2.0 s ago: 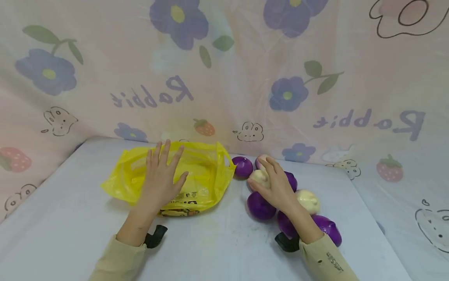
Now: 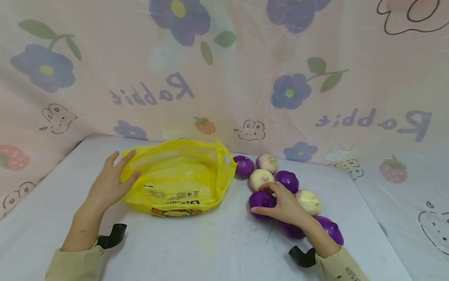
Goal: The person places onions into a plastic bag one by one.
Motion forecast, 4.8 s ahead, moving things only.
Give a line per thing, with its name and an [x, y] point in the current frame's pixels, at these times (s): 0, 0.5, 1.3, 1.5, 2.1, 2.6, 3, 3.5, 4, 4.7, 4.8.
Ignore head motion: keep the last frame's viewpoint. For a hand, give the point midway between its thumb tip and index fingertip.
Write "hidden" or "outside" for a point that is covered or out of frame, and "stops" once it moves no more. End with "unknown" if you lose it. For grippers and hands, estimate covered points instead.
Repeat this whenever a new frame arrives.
purple onion: [262, 205] [260, 200] [256, 194] [254, 190] [235, 178] [217, 173] [208, 173] [203, 177] [201, 181] stops

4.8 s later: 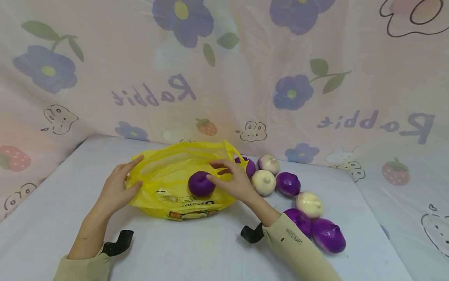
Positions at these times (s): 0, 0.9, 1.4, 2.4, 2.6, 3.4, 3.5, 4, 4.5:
white onion: [263, 182] [263, 182] [263, 182] [263, 182] [264, 182] [264, 180] [264, 177] [266, 167] [261, 157]
right hand: [210, 171] [248, 164] [260, 164] [264, 175] [265, 177] [267, 174] [267, 172] [269, 162] [264, 151]

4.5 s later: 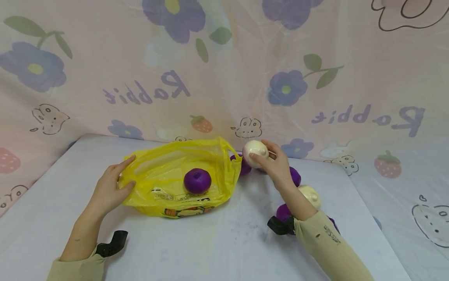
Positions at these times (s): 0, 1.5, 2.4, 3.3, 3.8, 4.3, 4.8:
white onion: [255, 154] [204, 157] [203, 163] stops
right hand: [259, 147] [205, 151] [204, 155] [218, 146] [235, 145] [252, 147] [251, 154]

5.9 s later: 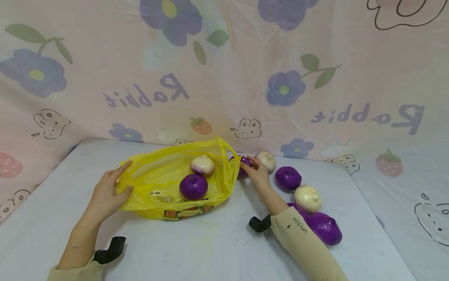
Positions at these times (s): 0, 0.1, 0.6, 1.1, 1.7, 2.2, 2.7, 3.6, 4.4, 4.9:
purple onion: [243, 166] [243, 166] [246, 159] [253, 144] [240, 141] [226, 148] [214, 159] [214, 171] [207, 188] [207, 189]
right hand: [246, 161] [246, 161] [252, 154] [261, 138] [249, 135] [235, 141] [221, 152] [214, 167] [206, 180] [212, 174]

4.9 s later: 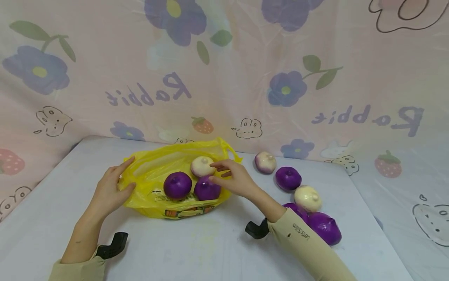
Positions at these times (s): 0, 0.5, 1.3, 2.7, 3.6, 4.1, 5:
white and purple onion: [265, 162] [265, 162] [265, 162] [265, 162] [262, 162] [259, 165] [259, 150]
right hand: [213, 173] [223, 166] [247, 153] [264, 147] [261, 155] [257, 159] [257, 143]

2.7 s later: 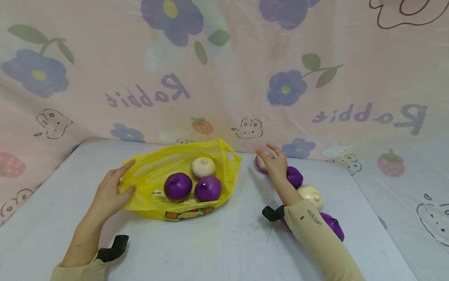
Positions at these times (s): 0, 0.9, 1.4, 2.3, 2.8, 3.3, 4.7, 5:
white and purple onion: [264, 162] [262, 163] [259, 166] [256, 150] [245, 146] [231, 146] [193, 165] [188, 165]
right hand: [264, 147] [262, 155] [258, 159] [257, 143] [245, 140] [231, 139] [189, 160] [184, 161]

